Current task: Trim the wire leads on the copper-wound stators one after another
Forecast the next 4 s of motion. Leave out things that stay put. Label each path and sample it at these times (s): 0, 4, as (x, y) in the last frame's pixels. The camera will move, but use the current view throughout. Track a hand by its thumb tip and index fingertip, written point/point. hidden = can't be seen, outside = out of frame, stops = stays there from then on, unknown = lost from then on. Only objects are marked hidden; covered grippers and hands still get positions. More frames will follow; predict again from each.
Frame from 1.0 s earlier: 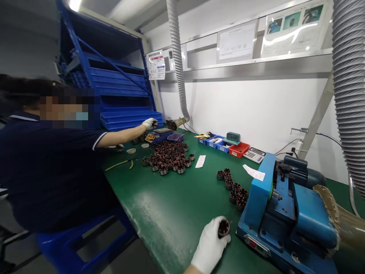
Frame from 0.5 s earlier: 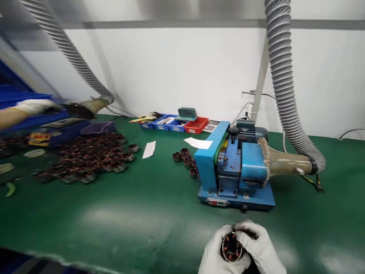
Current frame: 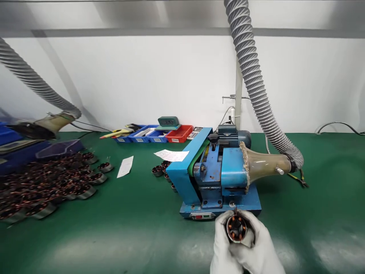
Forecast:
copper-wound stator: (236, 228) (230, 241)
left hand: (244, 231)/(231, 216) (237, 240)/(227, 218)
right hand: (232, 235)/(235, 210) (248, 219)/(247, 204)

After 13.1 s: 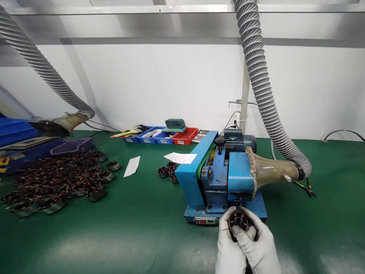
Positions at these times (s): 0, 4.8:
copper-wound stator: (174, 177) (138, 230)
left hand: (247, 224)/(232, 211) (171, 225)/(166, 213)

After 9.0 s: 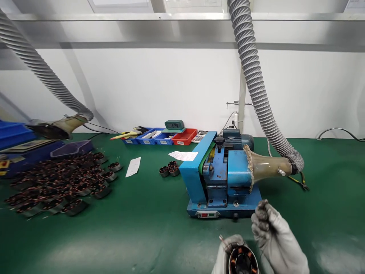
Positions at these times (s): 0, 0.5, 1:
right hand: (262, 214)/(254, 213) (268, 208)/(263, 201) (257, 203)/(255, 196)

